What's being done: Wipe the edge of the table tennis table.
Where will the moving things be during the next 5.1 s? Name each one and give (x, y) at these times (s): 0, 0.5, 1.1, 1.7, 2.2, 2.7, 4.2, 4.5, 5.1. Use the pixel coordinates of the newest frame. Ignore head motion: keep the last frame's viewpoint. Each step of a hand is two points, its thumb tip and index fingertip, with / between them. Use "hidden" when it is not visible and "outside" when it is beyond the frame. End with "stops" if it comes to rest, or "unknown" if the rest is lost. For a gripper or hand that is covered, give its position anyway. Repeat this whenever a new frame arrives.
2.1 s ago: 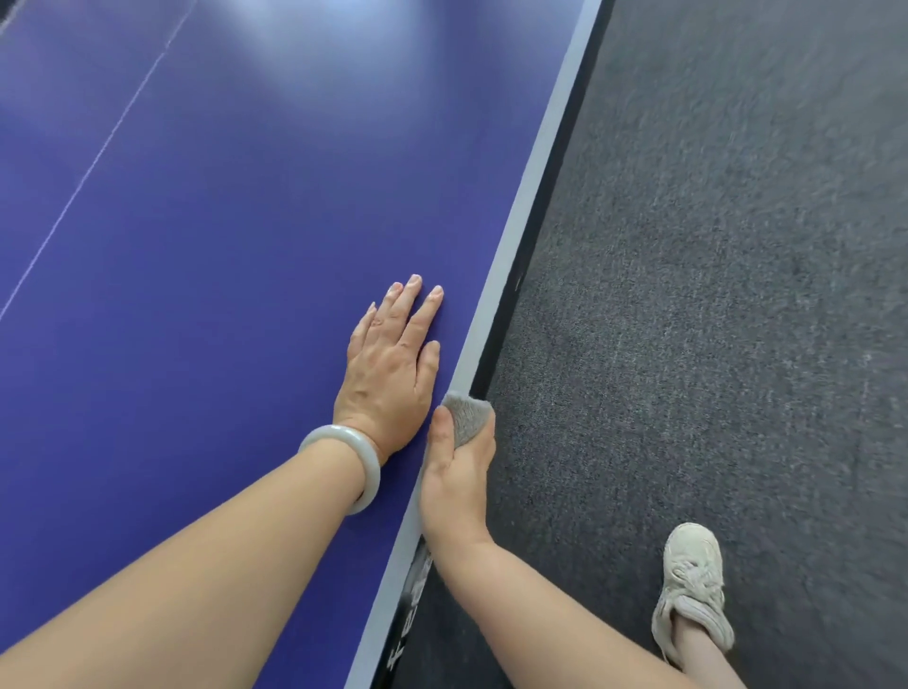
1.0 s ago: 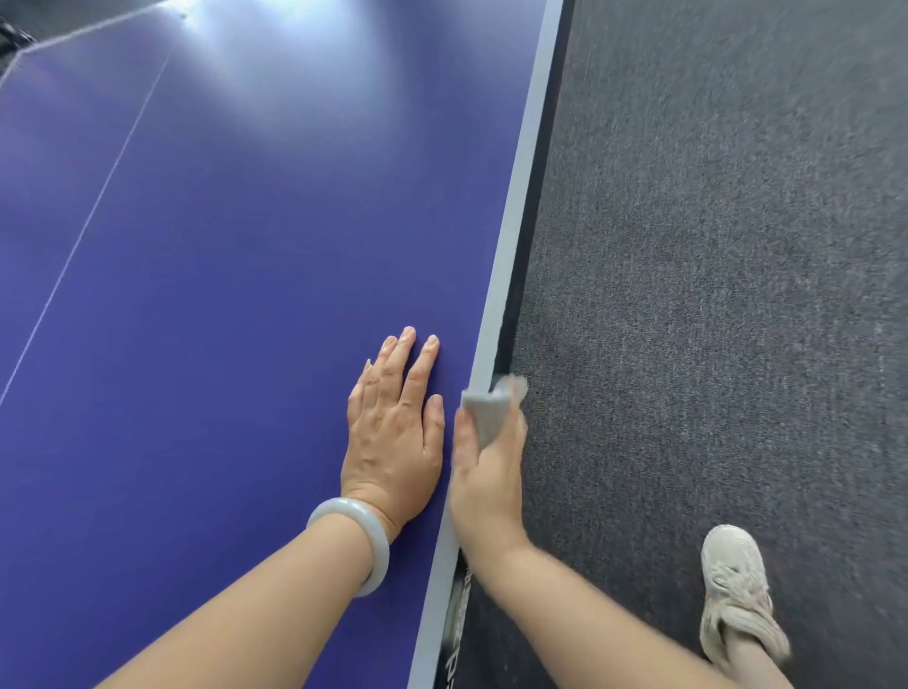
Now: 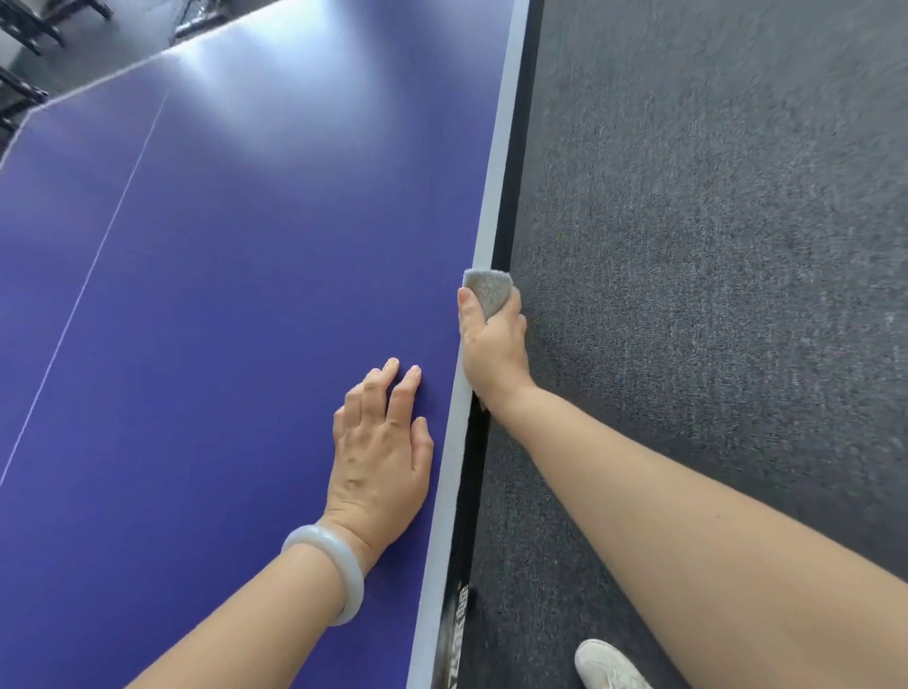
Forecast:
gray cleaning cloth: (488, 290) (489, 296) (507, 261) (502, 262) (513, 157) (510, 164) (524, 9) outside outside
left hand: (416, 416)/(412, 374) (450, 249)/(451, 206) (451, 247)/(448, 204) (457, 242)/(449, 206) (457, 247)/(451, 208) (460, 152)/(463, 124) (488, 61)/(479, 33) (487, 66)/(478, 38) (486, 68)/(477, 43)
right hand: (462, 288)/(500, 285) (469, 291)/(516, 284) (487, 249)/(521, 234) (481, 249)/(513, 245) (490, 145)/(516, 153) (489, 154)/(525, 157) (497, 3)/outside outside outside

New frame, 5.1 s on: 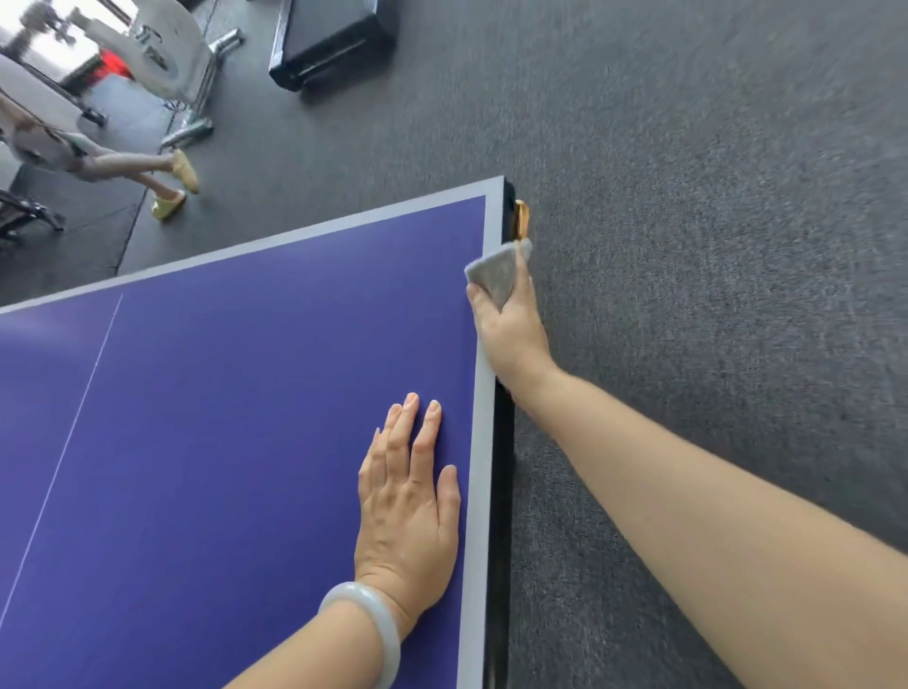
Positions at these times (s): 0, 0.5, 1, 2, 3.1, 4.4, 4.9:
gray cleaning cloth: (497, 271) (499, 255) (500, 237) (502, 461) (501, 556) (497, 617) outside
left hand: (444, 466)/(431, 404) (444, 464)/(431, 404) (443, 464)/(432, 403) (432, 457)/(429, 402) outside/(416, 650) outside/(414, 664) outside/(413, 661)
right hand: (469, 281)/(512, 239) (468, 262)/(523, 240) (473, 239)/(512, 264) (469, 456)/(494, 462) (469, 567)/(495, 536) (466, 638)/(495, 589) outside/(497, 685)

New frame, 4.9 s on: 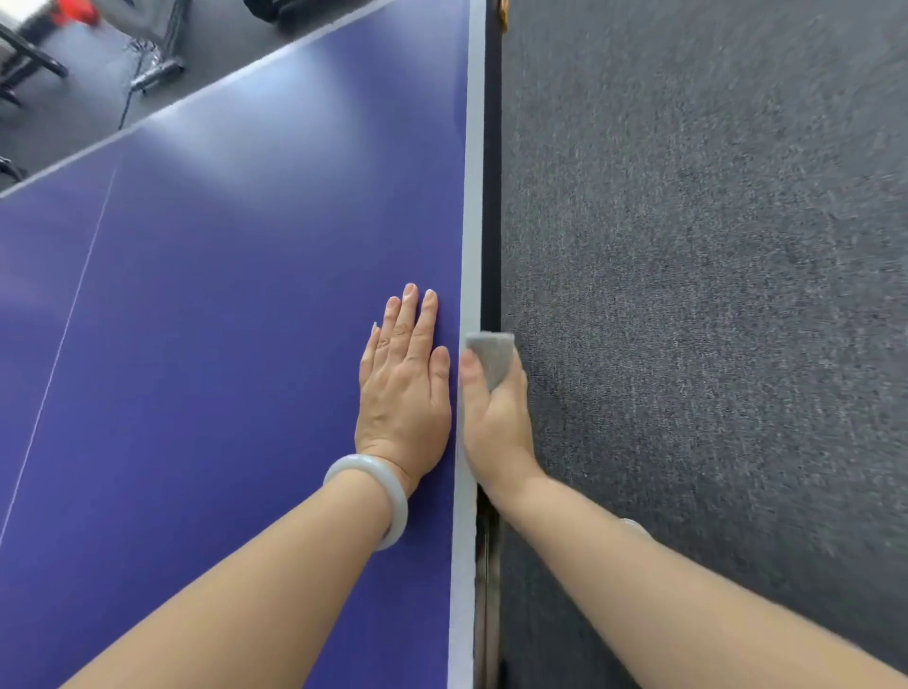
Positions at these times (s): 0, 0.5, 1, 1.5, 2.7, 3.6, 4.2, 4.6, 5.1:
gray cleaning cloth: (491, 355) (486, 475) (481, 463) (481, 652) outside outside outside (474, 638) outside
left hand: (434, 348)/(424, 292) (431, 346)/(424, 294) (417, 545)/(416, 483) (413, 632)/(403, 555) (409, 630)/(402, 556) outside outside stops
right hand: (465, 351)/(491, 334) (460, 486)/(494, 432) (450, 475)/(492, 433) (438, 666)/(500, 581) outside/(496, 624) outside outside (443, 674)/(483, 608) outside

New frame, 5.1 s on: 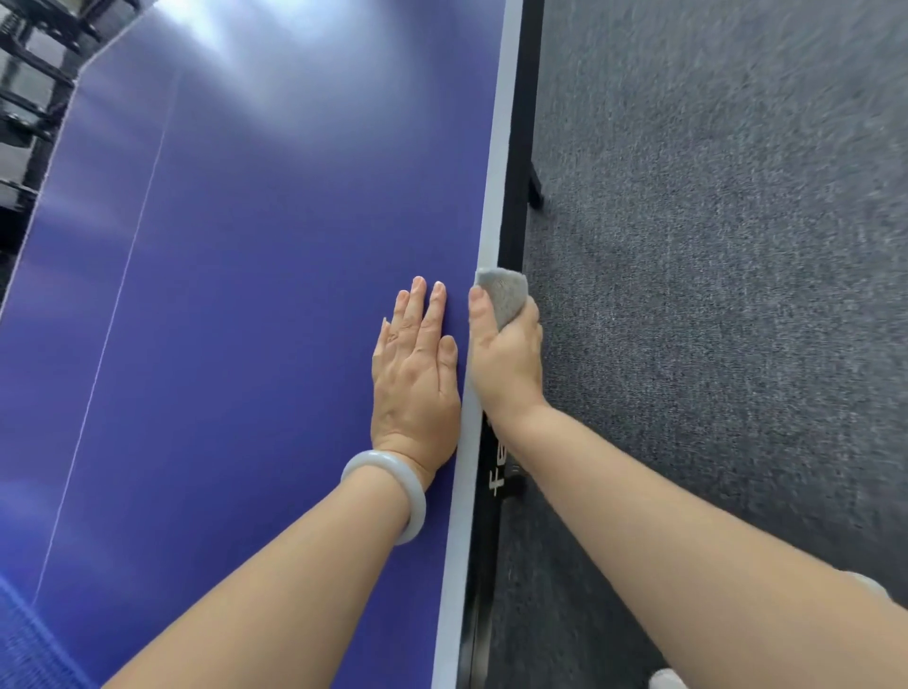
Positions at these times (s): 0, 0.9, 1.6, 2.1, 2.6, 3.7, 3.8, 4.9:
gray cleaning cloth: (502, 293) (490, 435) (496, 425) (491, 450) (487, 454) outside outside (476, 459)
left hand: (441, 337)/(435, 287) (418, 537)/(413, 469) (414, 529)/(413, 464) (414, 531)/(411, 466) (414, 633)/(409, 549) (408, 617)/(406, 553) (408, 617)/(406, 553) (414, 642)/(417, 554)
right hand: (477, 287)/(509, 287) (458, 442)/(502, 411) (462, 442)/(500, 410) (455, 463)/(486, 432) (456, 468)/(487, 438) outside outside (440, 480)/(498, 430)

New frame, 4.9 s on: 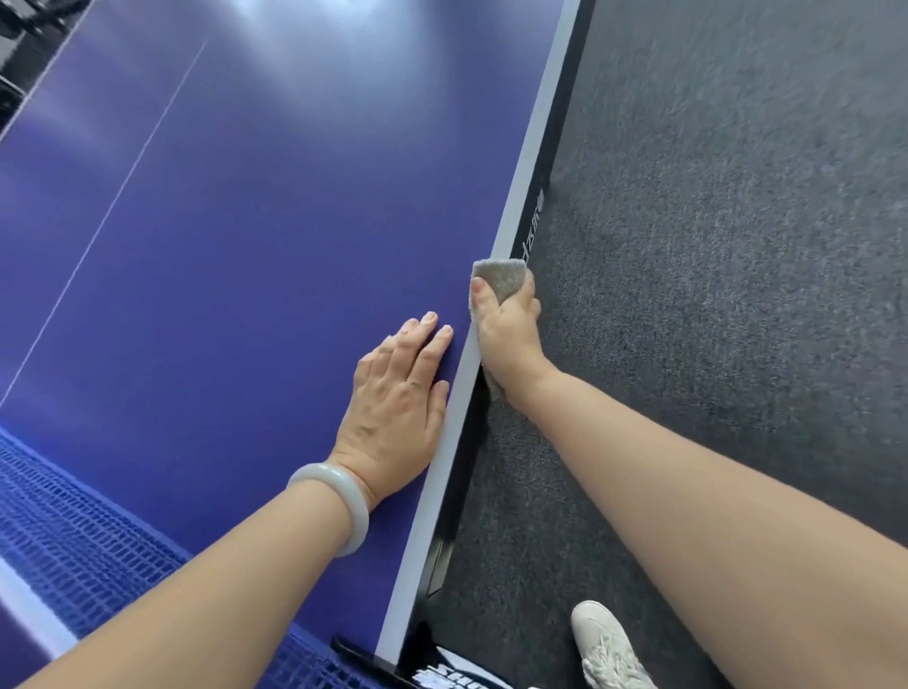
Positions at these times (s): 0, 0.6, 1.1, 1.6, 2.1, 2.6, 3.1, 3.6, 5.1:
gray cleaning cloth: (499, 278) (519, 214) (553, 107) (541, 132) (580, 2) outside outside outside outside
left hand: (438, 379)/(442, 333) (472, 202)/(461, 167) (474, 200)/(464, 166) (466, 199)/(459, 186) (540, 29)/outside (545, 26)/(533, 5) outside outside outside
right hand: (472, 279)/(519, 267) (494, 210)/(537, 209) (530, 107)/(572, 91) (517, 130)/(561, 106) outside outside outside outside outside

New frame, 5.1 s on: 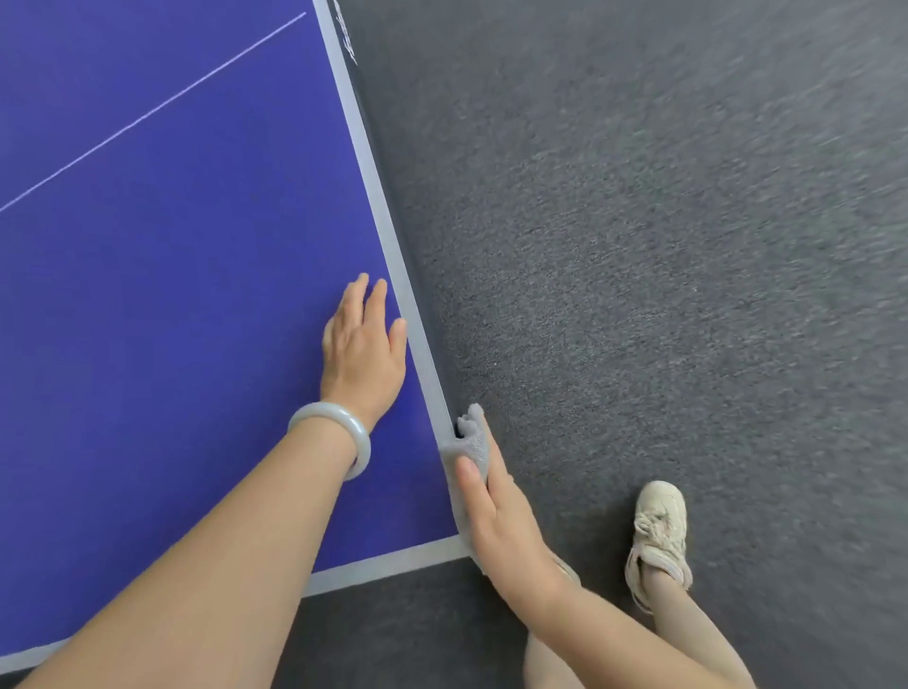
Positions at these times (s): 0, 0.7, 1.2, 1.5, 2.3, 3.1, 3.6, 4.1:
gray cleaning cloth: (467, 450) (439, 411) (427, 335) (440, 374) (399, 255) (426, 321) (406, 253) (415, 266)
left hand: (395, 320)/(375, 282) (393, 323)/(378, 282) (390, 322)/(379, 281) (389, 324)/(378, 283) (391, 320)/(376, 279) (390, 320)/(378, 281) (391, 321)/(383, 291) (366, 259)/(363, 219)
right hand: (453, 462)/(475, 409) (429, 421)/(455, 364) (416, 342)/(436, 310) (429, 377)/(445, 349) (387, 248)/(411, 260) (411, 324)/(421, 323) (391, 249)/(410, 268) (403, 274)/(392, 269)

